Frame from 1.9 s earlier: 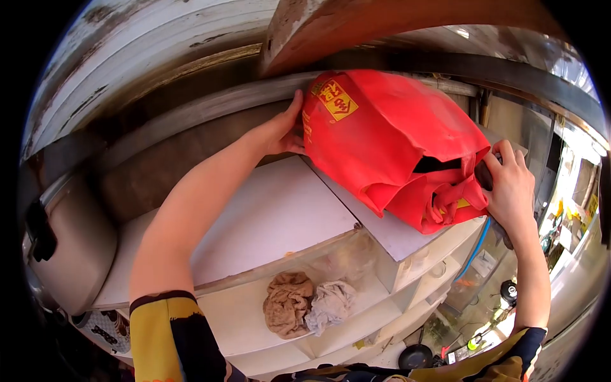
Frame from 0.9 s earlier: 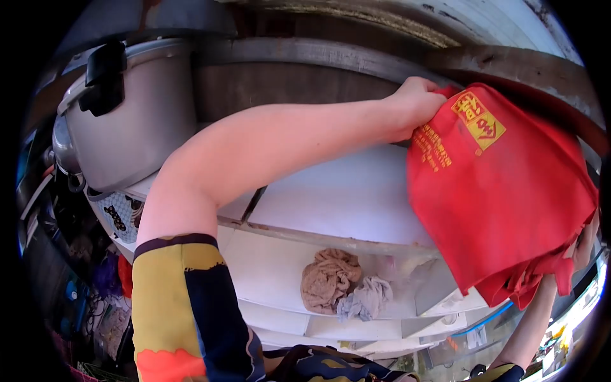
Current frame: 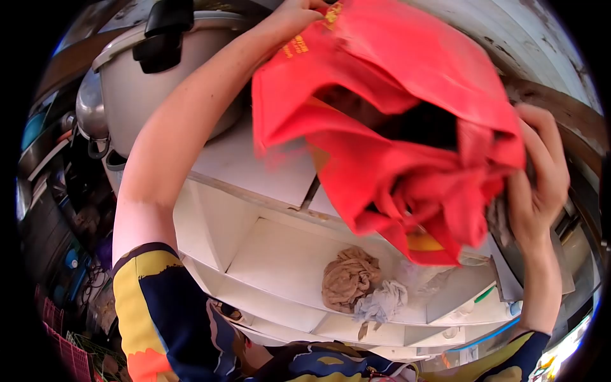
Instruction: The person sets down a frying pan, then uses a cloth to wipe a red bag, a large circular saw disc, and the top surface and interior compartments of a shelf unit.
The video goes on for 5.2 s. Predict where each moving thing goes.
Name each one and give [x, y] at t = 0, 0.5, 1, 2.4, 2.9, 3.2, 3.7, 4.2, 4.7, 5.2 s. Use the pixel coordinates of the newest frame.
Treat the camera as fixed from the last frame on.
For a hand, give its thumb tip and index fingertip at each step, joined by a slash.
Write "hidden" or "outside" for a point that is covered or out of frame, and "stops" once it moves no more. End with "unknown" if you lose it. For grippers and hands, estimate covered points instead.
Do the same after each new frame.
red fabric bag: [391, 124] [323, 120] [329, 93] [381, 132] stops
grey wiping cloth: [499, 218] [432, 183] [371, 159] [537, 249] [521, 241] [543, 240] [575, 237] [528, 238] [549, 221] [509, 212]
left hand: [316, 23]/[327, 15] [267, 32]/[283, 11] [317, 159]/[326, 80] [501, 317]/[518, 265] [498, 309]/[518, 269] unknown
right hand: [514, 155]/[511, 121] [402, 116]/[399, 100] [351, 122]/[362, 101] [542, 235]/[547, 219] [530, 235]/[531, 225] unknown

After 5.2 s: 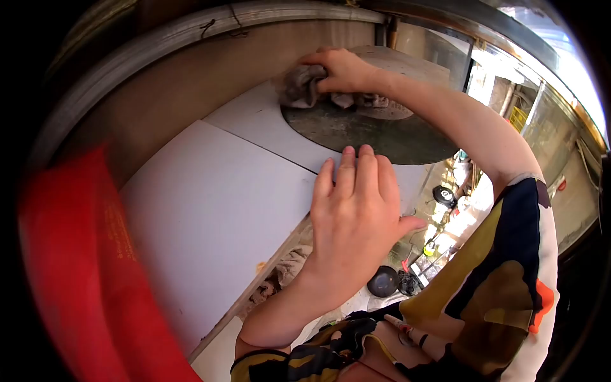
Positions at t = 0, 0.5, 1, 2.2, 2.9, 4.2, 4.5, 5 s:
grey wiping cloth: [307, 86] [456, 70] [433, 109] [495, 122] [332, 115] [488, 103] [509, 207] [493, 205]
left hand: [409, 224]/[378, 160] [408, 227]/[378, 162] [407, 221]/[383, 161] [438, 238]/[435, 159] [427, 200]/[430, 155] [425, 212]/[427, 155] [475, 255]/[515, 176] [495, 226]/[527, 217]
right hand: [320, 86]/[300, 64] [457, 62]/[451, 37] [441, 115]/[426, 90] [499, 126]/[499, 106] [348, 130]/[314, 110] [498, 117]/[482, 95] [490, 221]/[492, 196] [533, 261]/[519, 143]

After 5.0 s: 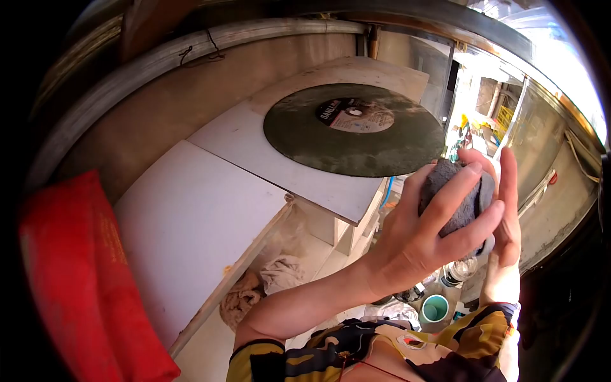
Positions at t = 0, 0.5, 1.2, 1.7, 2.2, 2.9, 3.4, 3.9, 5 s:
large dark circular saw disc: [353, 125] [356, 124] [490, 129] [463, 206] [449, 223] [430, 236] [458, 239] [445, 226] [493, 167]
grey wiping cloth: [456, 205] [400, 224] [426, 237] [431, 232] [407, 213] [469, 217] [402, 195] [447, 246] [406, 262]
left hand: [463, 225]/[493, 214] [418, 246]/[435, 228] [434, 254]/[458, 245] [421, 247]/[438, 217] [407, 204]/[407, 175] [464, 217]/[482, 194] [405, 195]/[404, 172] [433, 259]/[454, 246] [410, 266]/[419, 248]
right hand: [504, 259]/[485, 139] [416, 163]/[392, 139] [510, 196]/[512, 186] [489, 248]/[485, 238] [479, 260]/[474, 253] [462, 264]/[457, 260] [486, 272]/[486, 267] [483, 255]/[478, 250] [515, 251]/[519, 244]

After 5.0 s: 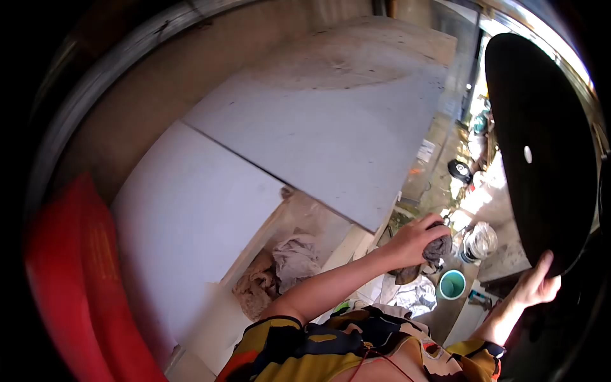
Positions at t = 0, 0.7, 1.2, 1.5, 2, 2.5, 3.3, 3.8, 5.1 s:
large dark circular saw disc: [539, 155] [242, 189] [183, 207] [184, 207] stops
grey wiping cloth: [432, 248] [421, 240] [403, 238] [410, 235] [415, 232] [486, 212] [227, 104] [315, 35] [364, 53]
left hand: [435, 252]/[447, 234] [428, 247]/[432, 224] [398, 253]/[409, 220] [407, 246]/[413, 206] [414, 254]/[409, 187] [470, 285]/[476, 182] [274, 264]/[274, 252] [258, 279]/[257, 261] [411, 223]/[411, 191]
right hand: [548, 256]/[552, 247] [354, 242]/[311, 209] [256, 274]/[206, 252] [247, 316]/[203, 279] [434, 292]/[437, 203] [471, 233]/[493, 163] [236, 104]/[197, 98] [322, 20]/[281, 3] [381, 58]/[351, 40]

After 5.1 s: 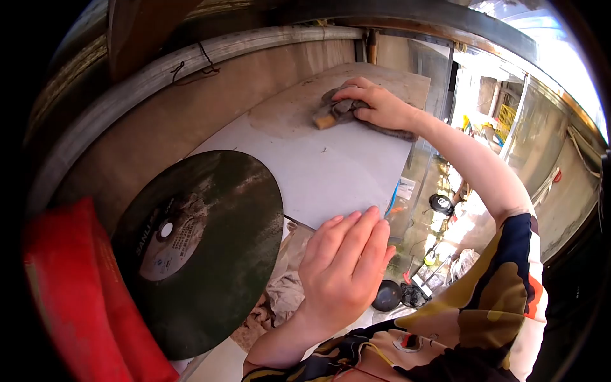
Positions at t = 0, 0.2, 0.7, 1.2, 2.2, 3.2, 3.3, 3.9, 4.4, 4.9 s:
grey wiping cloth: [346, 110] [299, 123] [374, 86] [266, 116] [262, 110] [273, 100] [251, 115] [272, 104] [247, 107] [266, 120]
left hand: [385, 248]/[382, 223] [382, 251]/[382, 224] [378, 250]/[379, 228] [375, 248]/[378, 230] [374, 249]/[377, 232] [371, 251]/[377, 231] [371, 253]/[376, 231] [374, 253]/[379, 233] [372, 253]/[374, 231] [368, 243]/[371, 225]
right hand: [360, 113]/[335, 98] [321, 124]/[290, 105] [376, 91]/[366, 84] [283, 121]/[256, 114] [276, 116]/[253, 100] [279, 100]/[262, 94] [257, 118]/[244, 114] [281, 103]/[268, 104] [247, 104]/[229, 105] [276, 129]/[268, 122]

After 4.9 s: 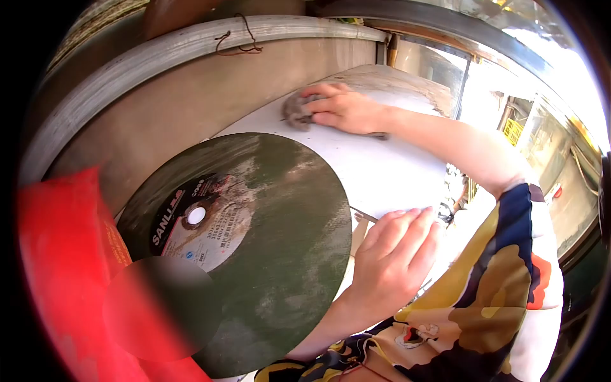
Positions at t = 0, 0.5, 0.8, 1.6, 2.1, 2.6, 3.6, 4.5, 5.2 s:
grey wiping cloth: [302, 110] [384, 94] [334, 123] [436, 112] [447, 98] [435, 75] [411, 103] [417, 85] [301, 116]
left hand: [426, 241]/[434, 224] [429, 243]/[443, 229] [426, 245]/[437, 231] [427, 244]/[436, 233] [425, 243]/[434, 233] [426, 240]/[435, 233] [426, 241]/[436, 232] [438, 238]/[442, 230] [425, 243]/[435, 236]
right hand: [317, 120]/[306, 112] [393, 91]/[375, 78] [368, 141]/[347, 127] [451, 121]/[442, 111] [452, 100]/[444, 95] [437, 55]/[430, 50] [411, 58]/[418, 55] [416, 88]/[421, 84] [322, 128]/[290, 120]

